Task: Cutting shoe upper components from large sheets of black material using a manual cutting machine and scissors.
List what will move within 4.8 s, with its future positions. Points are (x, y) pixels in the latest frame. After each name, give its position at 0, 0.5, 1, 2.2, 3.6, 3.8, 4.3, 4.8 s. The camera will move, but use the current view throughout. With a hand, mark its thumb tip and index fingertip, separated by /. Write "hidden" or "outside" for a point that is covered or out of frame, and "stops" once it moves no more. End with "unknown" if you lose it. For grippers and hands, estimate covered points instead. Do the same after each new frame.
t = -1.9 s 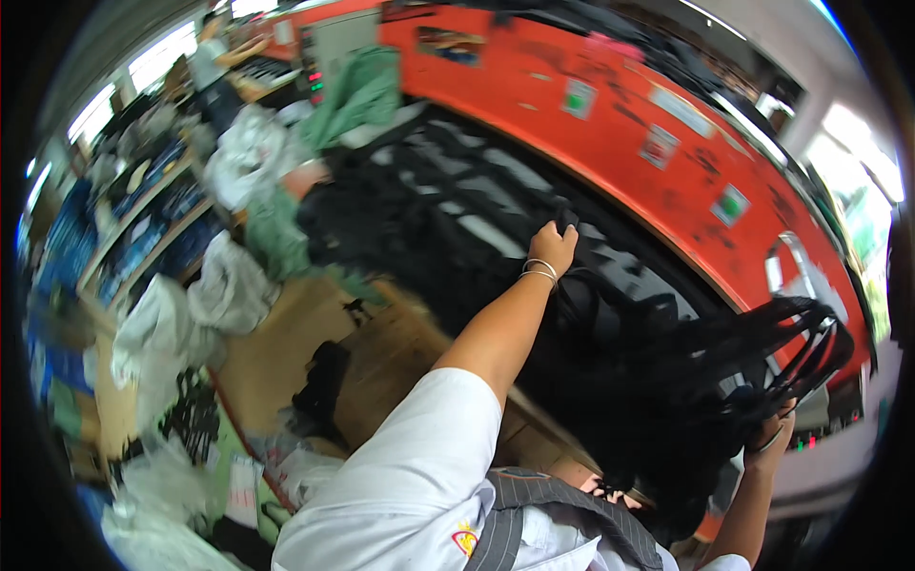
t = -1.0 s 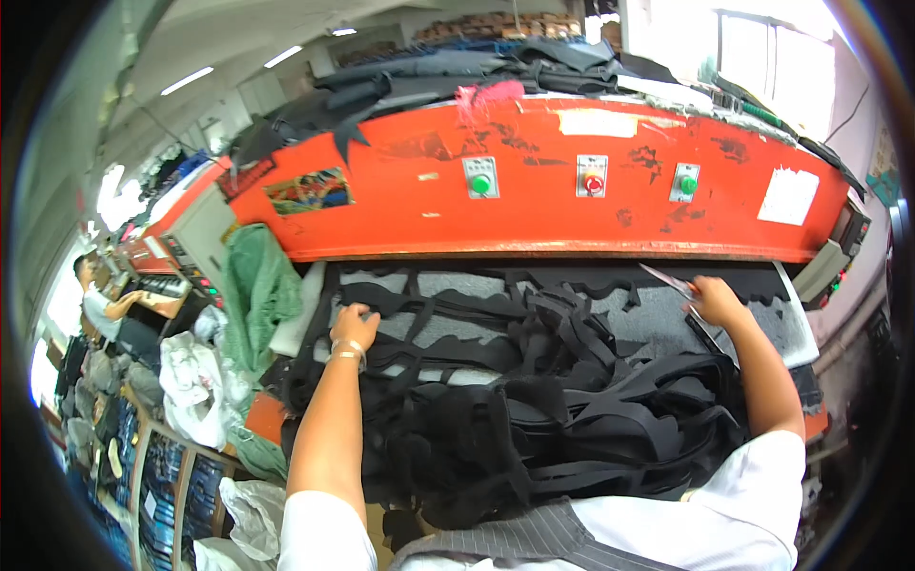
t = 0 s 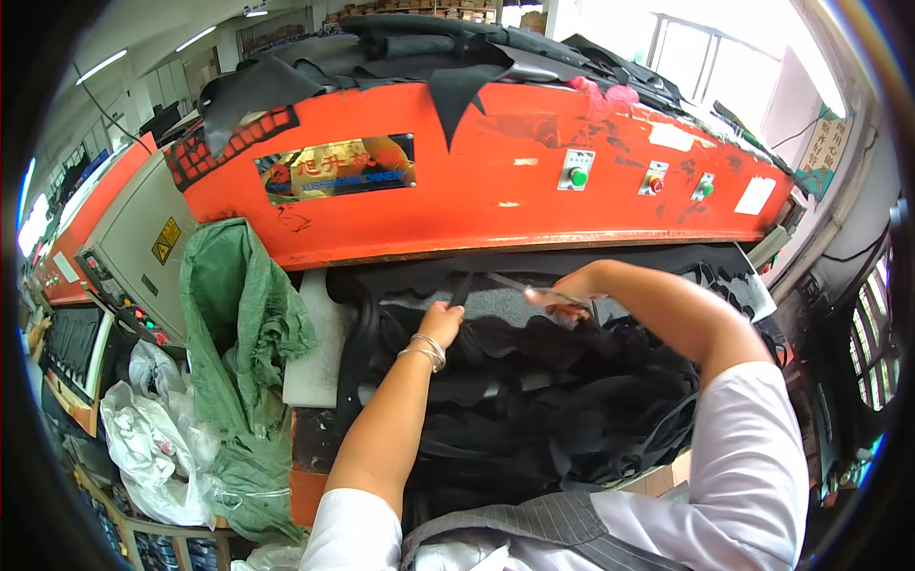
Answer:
bunch of black scrap trimmings: (550, 407) (515, 425) (507, 424) (494, 371) (423, 449) (415, 446) (304, 404) (308, 359)
orange-handled scissors: (540, 294) (509, 392) (541, 257) (552, 74) hidden hidden hidden hidden
green woven sack: (240, 328) (240, 328) (240, 328) (240, 328) (245, 342) (256, 347) (201, 389) (199, 372)
left hand: (462, 308)/(460, 312) (378, 279)/(349, 278) (333, 317)/(343, 323) (269, 411)/(256, 396) (230, 393)/(215, 394) (223, 404)/(221, 401) (192, 440)/(207, 449) (200, 445)/(209, 457)
right hand: (525, 298)/(552, 314) (508, 412)/(529, 383) (502, 268)/(526, 255) (568, 104)/(561, 81) (571, 334)/(568, 303) (524, 345)/(523, 318) (257, 291)/(263, 282) (231, 433)/(225, 412)

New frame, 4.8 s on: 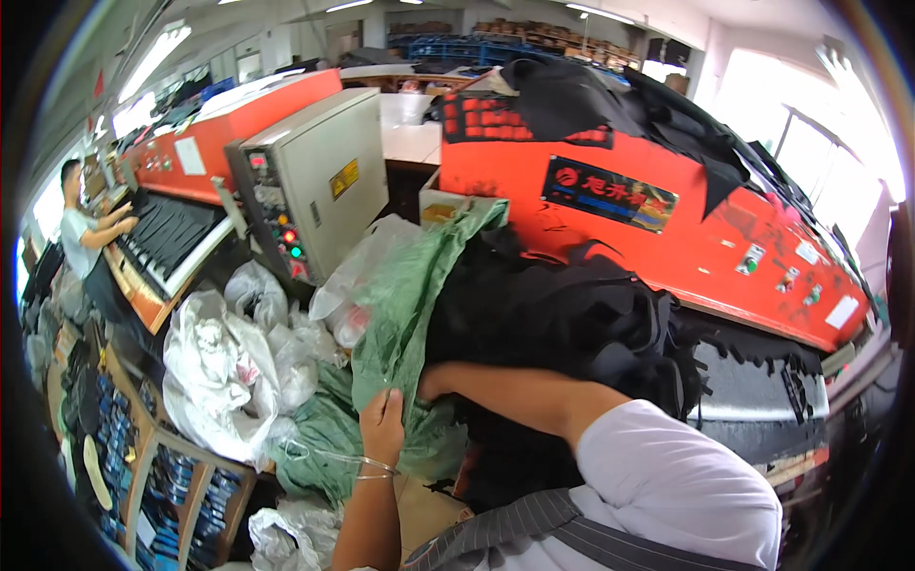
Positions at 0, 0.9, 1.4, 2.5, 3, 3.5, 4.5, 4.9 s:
bunch of black scrap trimmings: (558, 335) (511, 328) (502, 330) (386, 309) (407, 302) (450, 293) stops
green woven sack: (415, 314) (396, 354) (411, 321) (430, 305) (392, 298) (487, 274) stops
large black material sheet: (743, 340) (743, 340) (743, 340) (743, 340) (743, 340) (743, 340) (762, 335) (767, 327)
wavy metal cutting die: (795, 390) (795, 390) (795, 390) (795, 390) (795, 390) (795, 390) (777, 424) (755, 438)
left hand: (394, 392)/(395, 407) (446, 403)/(445, 388) (456, 443)/(415, 418) (345, 362)/(346, 349) (296, 317)/(291, 303) (530, 335)/(505, 325) (653, 316)/(647, 315) (672, 289)/(663, 291)
right hand: (411, 387)/(404, 364) (429, 347)/(416, 292) (444, 395)/(427, 380) (374, 355)/(380, 326) (386, 272)/(381, 263) (681, 351)/(681, 339) (795, 440)/(794, 435) (789, 344)/(781, 349)

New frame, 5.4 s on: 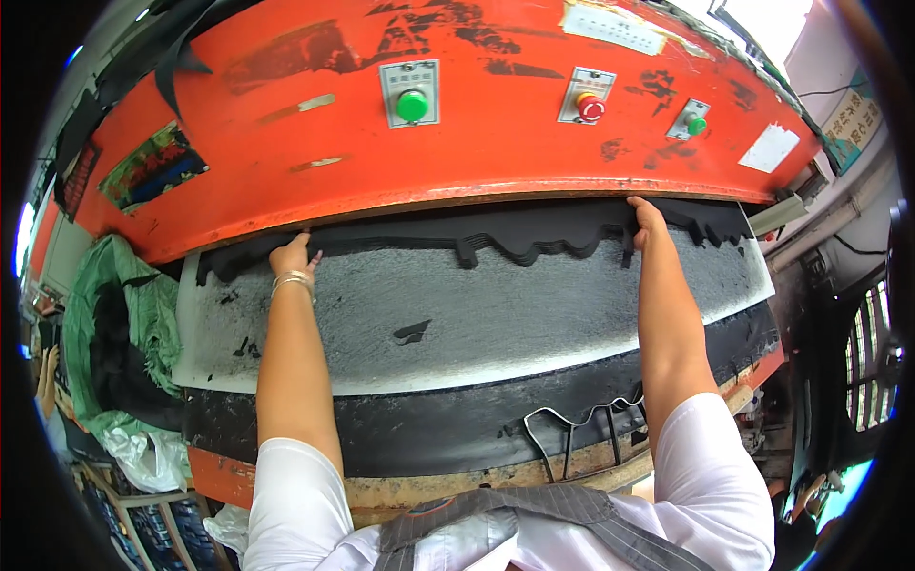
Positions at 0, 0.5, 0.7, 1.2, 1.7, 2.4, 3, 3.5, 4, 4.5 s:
large black material sheet: (479, 231) (488, 276) (490, 272) (495, 279) (528, 262) (456, 295) (430, 282) stops
wavy metal cutting die: (586, 435) (586, 435) (586, 435) (586, 435) (586, 435) (610, 441) (237, 367) (230, 339) (238, 341) (189, 333)
left hand: (306, 231)/(302, 228) (327, 341)/(323, 344) (289, 345)/(303, 339) (274, 319)/(283, 332) (338, 335)/(321, 319) (214, 377)/(204, 386) (208, 385)/(201, 374) (205, 375)/(199, 367) (205, 371)/(201, 367) (260, 300)/(260, 294)
right hand: (627, 194)/(622, 197) (659, 286)/(658, 293) (696, 275)/(683, 276) (668, 279)/(674, 277) (713, 264)/(717, 266) (653, 470)/(669, 455) (280, 425)/(275, 412) (282, 373)/(272, 331) (290, 380)/(289, 346) (631, 225)/(661, 197)

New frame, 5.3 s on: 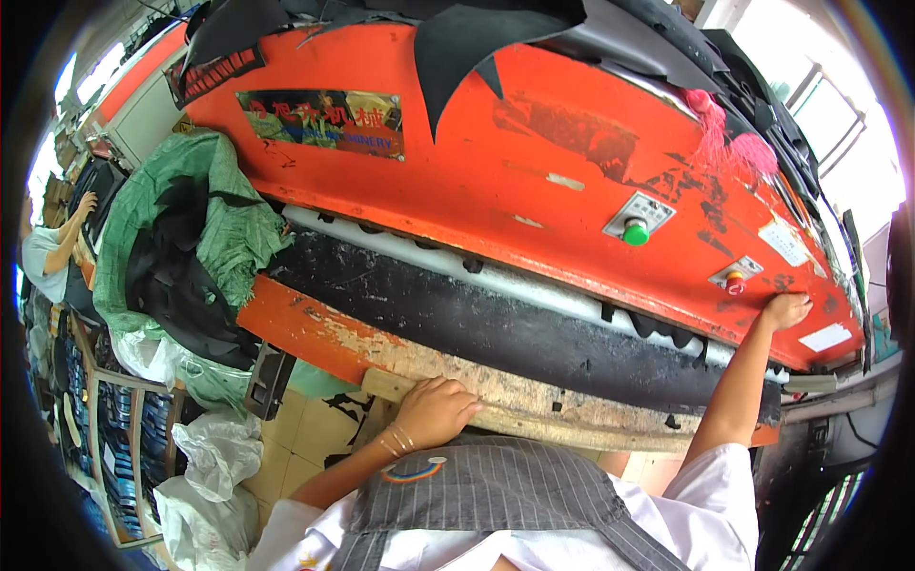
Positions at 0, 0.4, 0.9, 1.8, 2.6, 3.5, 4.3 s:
wavy metal cutting die: hidden hidden (345, 260) (341, 252) (355, 189) (378, 196) hidden
sliding press table with white cutting board: (515, 328) (493, 320) (447, 366) stops
left hand: (483, 410)/(471, 409) (472, 406)/(465, 403) (318, 280)/(317, 273) (322, 269)/(321, 264) (343, 233)/(343, 224) (338, 207)/(334, 202) (633, 217)/(616, 218)
right hand: (806, 292)/(810, 301) (760, 255)/(780, 257) (394, 296)/(390, 274) (377, 289)/(382, 287) (391, 222)/(407, 211) (439, 240)/(443, 223) (784, 263)/(790, 278)

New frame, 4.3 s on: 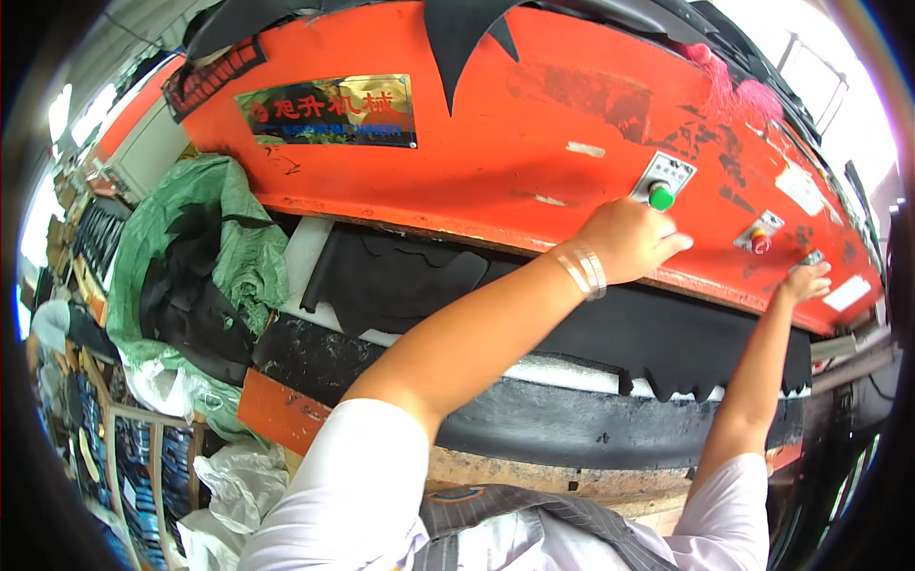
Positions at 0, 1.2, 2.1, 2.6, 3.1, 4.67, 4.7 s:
wavy metal cutting die: hidden (376, 269) (366, 277) (366, 280) (369, 279) (652, 342) (657, 343)
left hand: (684, 244)/(661, 246) (386, 466)/(379, 466) (338, 291)/(336, 293) (351, 312)/(346, 311) (355, 308)/(349, 304) (445, 306)/(444, 269) (473, 315)/(475, 277)
right hand: (822, 261)/(826, 275) (440, 292)/(446, 285) (424, 278)/(427, 273) (418, 326)/(421, 324) (417, 315)/(422, 311) (655, 277)/(650, 268) (666, 281)/(661, 276)

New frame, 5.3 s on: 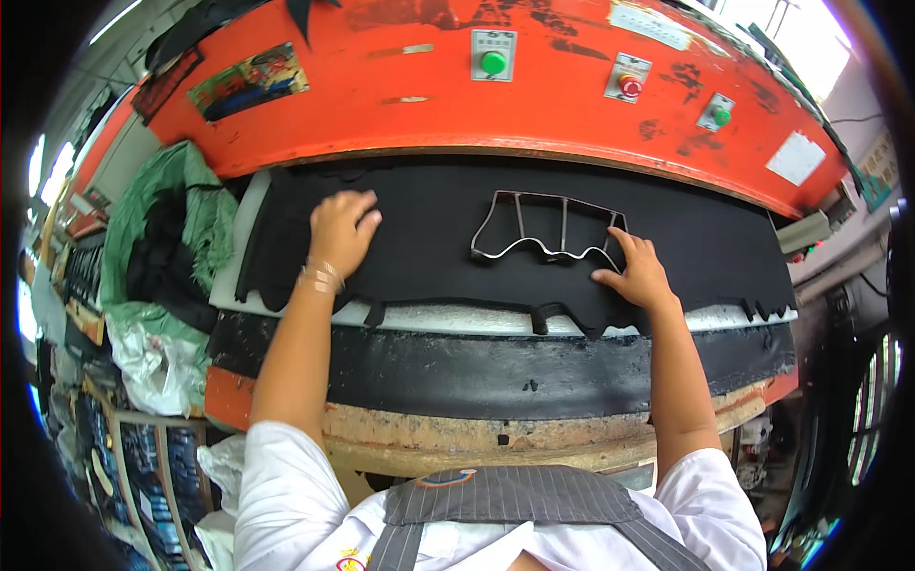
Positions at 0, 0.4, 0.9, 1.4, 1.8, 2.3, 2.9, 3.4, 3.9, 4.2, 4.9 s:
wavy metal cutting die: (548, 231) (431, 243) (379, 257) (401, 248) (433, 246) (433, 246) (433, 246) (433, 246) (413, 215) (453, 175) (428, 186)
sliding press table with white cutting board: (500, 343) (500, 343) (500, 343) (500, 343) (500, 343) (500, 343) (505, 301) (464, 353) stops
left hand: (378, 221)/(372, 198) (370, 307)/(355, 281) (356, 295)/(348, 278) (362, 292)/(355, 273) (352, 284)/(333, 259) (551, 194)/(509, 212) (457, 407)/(446, 410) (380, 321)/(377, 312) (379, 233)/(360, 208) (409, 277)/(403, 253) (369, 220)/(364, 205)
right hand: (599, 274)/(613, 231) (520, 278)/(531, 241) (507, 308)/(527, 241) (508, 304)/(526, 249) (608, 275)/(640, 246) (799, 174)/(806, 177) (498, 436)/(504, 409) (505, 337)/(502, 306) (466, 282)/(484, 263) (484, 210)/(505, 201) (504, 217)/(517, 193)

